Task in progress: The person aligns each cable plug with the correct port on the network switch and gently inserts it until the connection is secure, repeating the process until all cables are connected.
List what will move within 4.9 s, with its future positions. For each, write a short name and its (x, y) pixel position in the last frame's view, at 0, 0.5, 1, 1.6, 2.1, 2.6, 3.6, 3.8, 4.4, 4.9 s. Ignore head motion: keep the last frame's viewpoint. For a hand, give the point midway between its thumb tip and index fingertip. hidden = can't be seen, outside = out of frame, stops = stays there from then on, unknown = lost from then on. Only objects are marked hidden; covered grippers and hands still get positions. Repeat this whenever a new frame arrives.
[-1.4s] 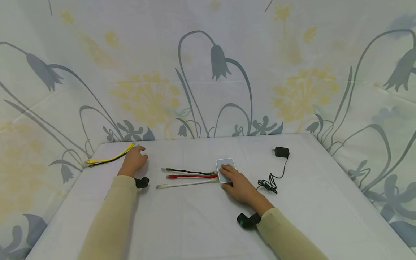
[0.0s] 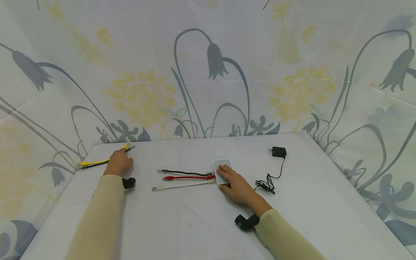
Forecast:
black ethernet cable: (107, 162) (108, 164) (115, 166) (115, 166) (117, 166) (122, 165) (140, 162) (144, 161) (156, 161) (163, 162)
left hand: (130, 154) (130, 156) (133, 159) (133, 161) (136, 160) (140, 158) (157, 155) (161, 154) (173, 155) (181, 157)

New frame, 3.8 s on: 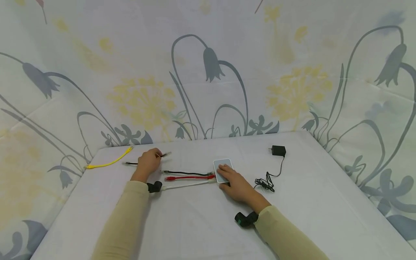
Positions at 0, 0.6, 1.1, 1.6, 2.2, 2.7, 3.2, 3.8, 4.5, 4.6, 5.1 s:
black ethernet cable: (146, 162) (157, 162) (165, 163) (170, 164) (174, 165) (177, 166) (179, 168) (182, 169) (185, 170) stops
left hand: (163, 156) (174, 156) (181, 158) (186, 160) (191, 162) (194, 163) (198, 165) (200, 168) (204, 170) stops

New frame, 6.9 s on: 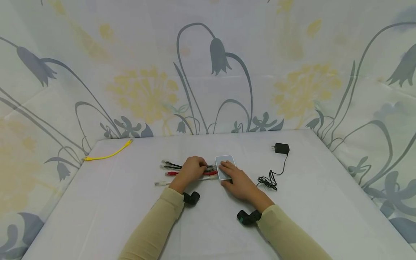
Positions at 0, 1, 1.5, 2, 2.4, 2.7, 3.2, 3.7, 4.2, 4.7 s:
left hand: (209, 167) (210, 167) (210, 167) (211, 167) (208, 167) (204, 165) (194, 161) (185, 159) (174, 157) (164, 155)

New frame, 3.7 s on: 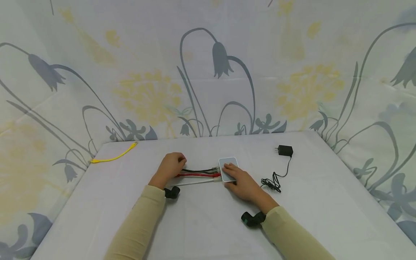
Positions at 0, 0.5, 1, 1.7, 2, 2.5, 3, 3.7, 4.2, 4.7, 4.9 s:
yellow ethernet cable: (116, 157) (116, 157) (116, 157) (116, 157) (116, 157) (116, 157) (115, 159) (117, 160) (124, 161) (128, 161) (130, 161)
left hand: (188, 161) (178, 159) (168, 157) (155, 154) (150, 153) (142, 153) (138, 152) (138, 154) (139, 156) (142, 158) (144, 157)

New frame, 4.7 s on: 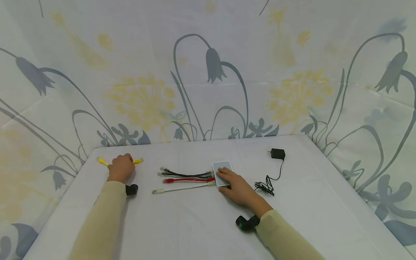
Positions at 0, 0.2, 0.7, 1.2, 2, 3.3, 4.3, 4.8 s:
yellow ethernet cable: (120, 166) (122, 166) (128, 165) (134, 165) (144, 164) (164, 165) (178, 167) (181, 168)
left hand: (135, 163) (137, 162) (143, 160) (148, 159) (158, 159) (178, 162) (191, 166) (196, 168)

